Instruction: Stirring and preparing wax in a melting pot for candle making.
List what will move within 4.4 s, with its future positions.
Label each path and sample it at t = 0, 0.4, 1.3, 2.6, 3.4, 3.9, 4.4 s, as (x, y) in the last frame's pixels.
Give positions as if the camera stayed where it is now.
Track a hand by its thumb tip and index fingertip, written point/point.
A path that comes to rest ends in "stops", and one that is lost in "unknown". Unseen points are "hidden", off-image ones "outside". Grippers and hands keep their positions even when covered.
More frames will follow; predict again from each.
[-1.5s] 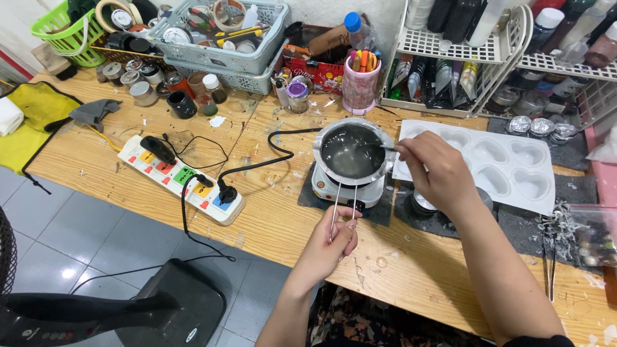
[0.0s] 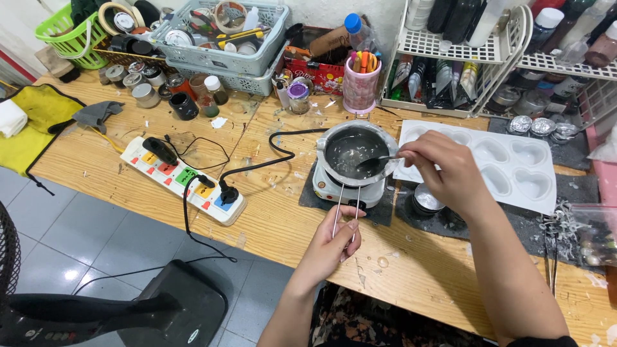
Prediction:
metal spoon: (388, 159) (380, 138) (336, 129) (386, 150) (383, 155) (384, 138) (364, 145)
left hand: (356, 221)/(364, 215) (347, 221)/(355, 213) (309, 204)/(310, 177) (330, 214)/(319, 191) (347, 219)/(329, 196) (376, 214)/(402, 226) (402, 179)/(411, 199)
right hand: (405, 155)/(403, 152) (391, 145)/(394, 138) (340, 119)/(335, 113) (392, 136)/(393, 139) (392, 147)/(395, 143) (399, 130)/(397, 121) (369, 142)/(370, 135)

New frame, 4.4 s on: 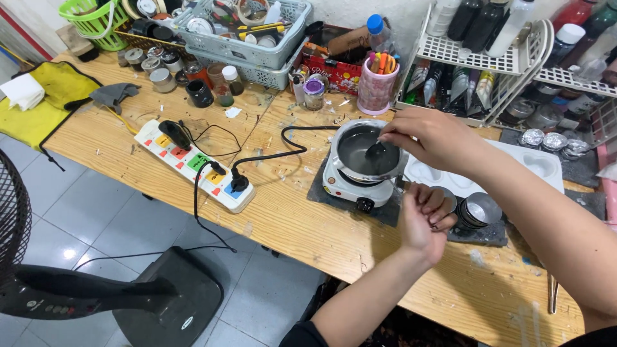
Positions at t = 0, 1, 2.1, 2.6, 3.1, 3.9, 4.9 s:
metal spoon: (382, 144) (402, 147) (391, 124) (369, 123) (417, 120) (430, 118) (408, 124)
left hand: (415, 181)/(422, 201) (417, 178)/(434, 198) (413, 183)/(428, 207) (406, 193)/(407, 215) (392, 194)/(386, 213) (360, 194)/(376, 195) (371, 211)/(383, 199)
right hand: (388, 141)/(388, 134) (423, 142)/(420, 140) (394, 94)/(407, 105) (369, 105)/(380, 107) (422, 80)/(432, 93) (452, 85)/(455, 100) (427, 133)/(426, 130)

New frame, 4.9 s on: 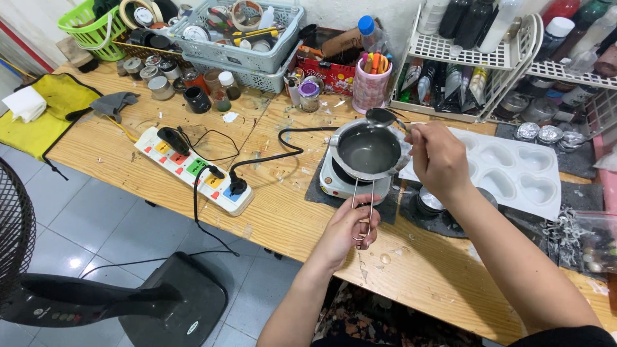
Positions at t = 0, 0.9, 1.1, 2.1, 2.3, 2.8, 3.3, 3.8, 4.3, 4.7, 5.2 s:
metal melting pot with wire handle: (368, 151) (367, 152) (368, 151) (369, 152) (367, 152) (362, 150) (359, 150) (355, 151) (359, 150) (353, 152) (362, 151)
metal spoon: (398, 122) (410, 153) (405, 163) (397, 177) (416, 145) (379, 120) (347, 119) (357, 151) (355, 128) (356, 164) (389, 130)
left hand: (365, 210)/(378, 198) (328, 191)/(322, 170) (328, 189)/(323, 167) (327, 189)/(325, 167) (321, 184)/(320, 164) (303, 149)/(302, 152) (302, 144)/(301, 148) (300, 142)/(301, 145) (301, 142)/(301, 147) (303, 142)/(302, 147) (304, 151)/(302, 158)
right hand: (417, 131)/(416, 128) (442, 150)/(442, 152) (437, 170)/(436, 167) (419, 198)/(420, 189) (439, 157)/(439, 154) (381, 110)/(391, 112) (345, 105)/(350, 105) (368, 144)/(365, 143) (351, 108)/(349, 106) (359, 161)/(348, 157) (406, 135)/(401, 127)

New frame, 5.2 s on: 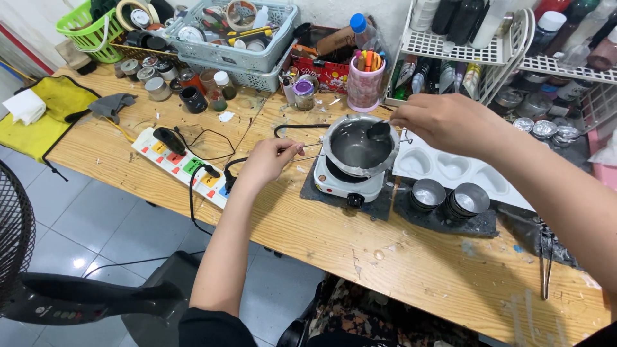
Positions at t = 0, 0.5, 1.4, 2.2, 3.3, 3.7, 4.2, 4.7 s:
metal spoon: (386, 124) (378, 153) (415, 126) (404, 124) (373, 146) (385, 150) (380, 146) (383, 132)
left hand: (302, 147)/(300, 155) (304, 160)/(302, 163) (324, 195)/(333, 204) (376, 207)/(397, 204) (391, 203)/(415, 203) (383, 207)/(405, 217) (375, 210)/(397, 222) (364, 209)/(386, 225)
right hand: (401, 129)/(397, 122) (380, 148)/(390, 142) (420, 116)/(433, 120) (412, 128)/(418, 127) (390, 143)/(385, 139) (396, 145)/(397, 142) (403, 126)/(395, 138) (402, 139)/(399, 132)

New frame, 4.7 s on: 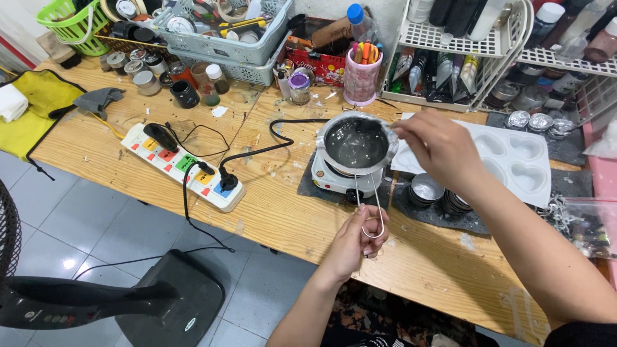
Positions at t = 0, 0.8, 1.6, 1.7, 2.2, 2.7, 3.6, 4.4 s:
metal spoon: (382, 126) (387, 132) (359, 143) (370, 137) (371, 140) (387, 134) (391, 132) (397, 125)
left hand: (362, 205)/(385, 221) (349, 196)/(377, 202) (338, 193)/(363, 209) (336, 194)/(361, 210) (343, 198)/(368, 209) (349, 203)/(370, 210) (354, 208)/(372, 211) (361, 210)/(371, 207)
right hand: (401, 133)/(398, 127) (391, 118)/(400, 121) (368, 136)/(365, 130) (382, 138)/(380, 132) (383, 141)/(376, 136) (397, 139)/(399, 134) (417, 132)/(410, 130) (423, 129)/(416, 126)

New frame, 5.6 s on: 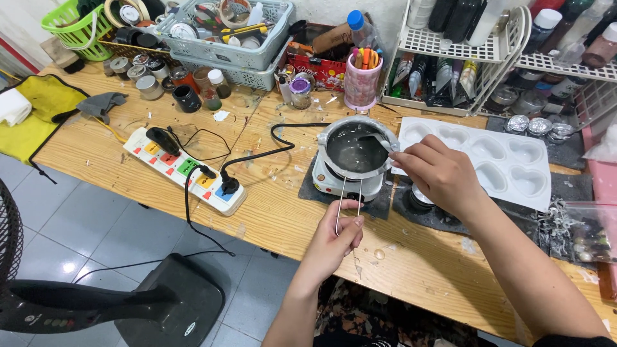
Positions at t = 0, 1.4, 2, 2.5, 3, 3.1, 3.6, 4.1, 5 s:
metal spoon: (385, 144) (386, 153) (375, 157) (370, 152) (380, 153) (374, 151) (383, 158) (387, 168) (396, 179)
right hand: (396, 165)/(394, 155) (406, 140)/(397, 148) (394, 171)/(383, 163) (388, 175)/(379, 162) (397, 173)/(392, 164) (394, 172)/(384, 161) (395, 177)/(390, 168) (406, 201)/(398, 188) (421, 216)/(409, 201)

